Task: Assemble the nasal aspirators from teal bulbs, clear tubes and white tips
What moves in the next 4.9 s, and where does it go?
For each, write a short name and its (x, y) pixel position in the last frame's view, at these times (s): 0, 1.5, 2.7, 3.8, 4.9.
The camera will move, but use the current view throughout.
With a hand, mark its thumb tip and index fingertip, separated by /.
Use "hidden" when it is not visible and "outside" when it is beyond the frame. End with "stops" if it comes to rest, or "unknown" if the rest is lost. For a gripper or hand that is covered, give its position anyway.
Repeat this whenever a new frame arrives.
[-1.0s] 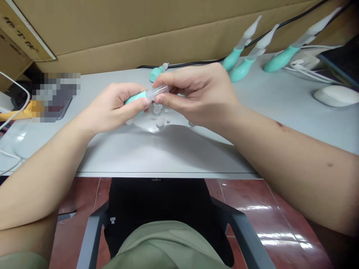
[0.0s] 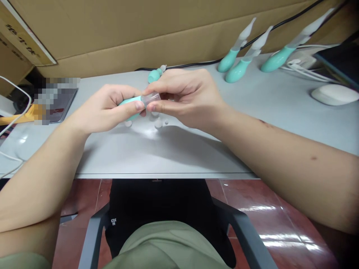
teal bulb: (131, 105) (128, 98) (133, 104) (131, 101) (131, 90)
clear tube: (150, 99) (146, 91) (147, 100) (144, 96) (128, 78)
white tip: (128, 123) (166, 75) (157, 97) (155, 92) (125, 68)
left hand: (153, 108)/(144, 116) (157, 93)/(142, 97) (160, 104)/(152, 103) (154, 99)/(152, 98) (112, 51)/(90, 11)
right hand: (141, 102)/(143, 104) (164, 75)/(171, 66) (154, 100)/(159, 95) (149, 96)/(150, 86) (158, 95)/(165, 93)

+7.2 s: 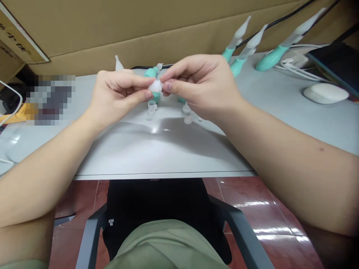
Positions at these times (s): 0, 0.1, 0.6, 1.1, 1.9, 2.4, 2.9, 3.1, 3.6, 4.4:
clear tube: (152, 108) (152, 108) (152, 108) (152, 108) (152, 108) (152, 108) (152, 108) (154, 109) (155, 99) (155, 92)
white tip: (156, 87) (156, 87) (158, 95) (156, 96) (156, 99) (148, 110) (151, 124) stops
left hand: (153, 94)/(155, 84) (154, 96)/(155, 89) (157, 102)/(159, 100) (158, 99)/(156, 105) (163, 104)/(155, 107) (144, 113)/(153, 112) (150, 116)/(158, 107) (150, 107)/(154, 108) (155, 102)/(149, 103) (159, 94)/(151, 98)
right hand: (155, 85)/(161, 78) (153, 87)/(161, 77) (151, 102)/(161, 92) (154, 101)/(159, 91) (149, 103)/(160, 95) (162, 97)/(160, 103) unknown

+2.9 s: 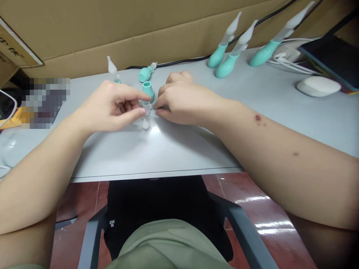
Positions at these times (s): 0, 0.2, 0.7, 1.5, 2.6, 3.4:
clear tube: (146, 107) (148, 109) (149, 98) (147, 91) (147, 86) (145, 89)
left hand: (145, 116)/(152, 106) (145, 107)/(150, 108) (149, 102)/(144, 103) (152, 94)/(145, 98) (147, 94)/(145, 90) (149, 88)/(141, 95)

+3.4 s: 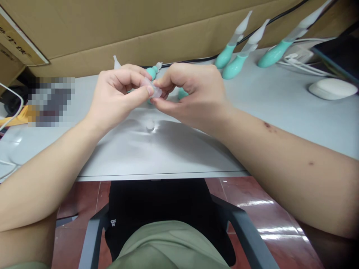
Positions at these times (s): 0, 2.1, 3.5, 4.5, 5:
teal bulb: hidden (154, 95) (141, 97) (139, 101) (130, 92)
clear tube: (152, 89) (173, 63) (159, 87) (157, 96) (147, 86)
left hand: (155, 88)/(146, 95) (153, 100)/(162, 89) (171, 97)/(153, 103) (169, 107)/(152, 108) (156, 93)/(144, 92)
right hand: (159, 98)/(162, 99) (154, 70)/(171, 57) (145, 87)/(168, 82) (145, 103)/(168, 92) (143, 108)/(152, 101)

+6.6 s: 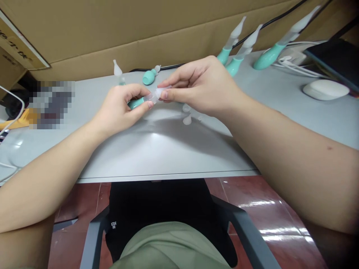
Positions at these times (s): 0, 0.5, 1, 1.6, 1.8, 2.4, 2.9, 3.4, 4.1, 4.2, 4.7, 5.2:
teal bulb: (136, 103) (136, 104) (136, 103) (150, 94) (151, 91) (153, 84) stops
clear tube: (150, 98) (149, 98) (148, 98) (151, 81) (150, 77) (151, 73) stops
white tip: (160, 93) (157, 96) (156, 95) (152, 69) (149, 66) (152, 61) stops
white tip: (187, 120) (187, 120) (187, 120) (187, 120) (187, 120) (187, 120) (186, 122) (174, 93) (171, 97) (170, 97) (171, 101) (171, 104)
left hand: (150, 103)/(150, 104) (148, 104)/(151, 102) (147, 103)/(151, 101) (157, 83)/(148, 80) (160, 78)/(145, 75) (164, 84)/(158, 28) (176, 123)/(185, 124) (176, 104)/(170, 95) (168, 104)/(160, 95) (168, 102)/(162, 96) (172, 105)/(164, 102) (175, 109)/(167, 105)
right hand: (151, 98)/(158, 90) (148, 98)/(157, 96) (156, 98)/(155, 97) (173, 77)/(178, 69) (191, 77)/(194, 76) (198, 114)/(206, 115) (198, 118)/(193, 123) (184, 96)/(192, 91) (166, 101)/(181, 93) (168, 100)/(180, 94) (165, 105)/(177, 104) (166, 113)/(178, 105)

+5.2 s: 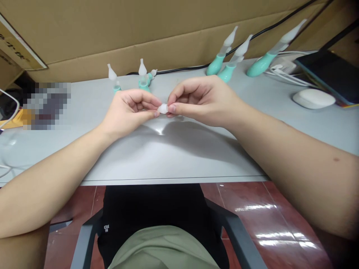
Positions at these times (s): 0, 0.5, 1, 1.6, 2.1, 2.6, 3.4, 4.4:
white tip: (163, 109) (163, 111) (164, 112) (162, 107) (154, 115) (154, 117) (153, 121) (153, 121)
clear tube: (183, 111) (183, 111) (183, 111) (183, 111) (183, 111) (180, 108) (154, 98) (156, 100)
left hand: (168, 114)/(160, 109) (174, 114)/(160, 111) (173, 115)/(163, 110) (162, 112)/(165, 104) (147, 112)/(161, 118) (156, 118)/(168, 102) (161, 100)/(159, 86) (164, 104)/(164, 89)
right hand: (157, 117)/(169, 110) (156, 121)/(169, 109) (158, 120)/(170, 104) (152, 112)/(167, 103) (203, 96)/(200, 104) (172, 113)/(178, 112) (196, 113)/(189, 118) (148, 104)/(163, 98)

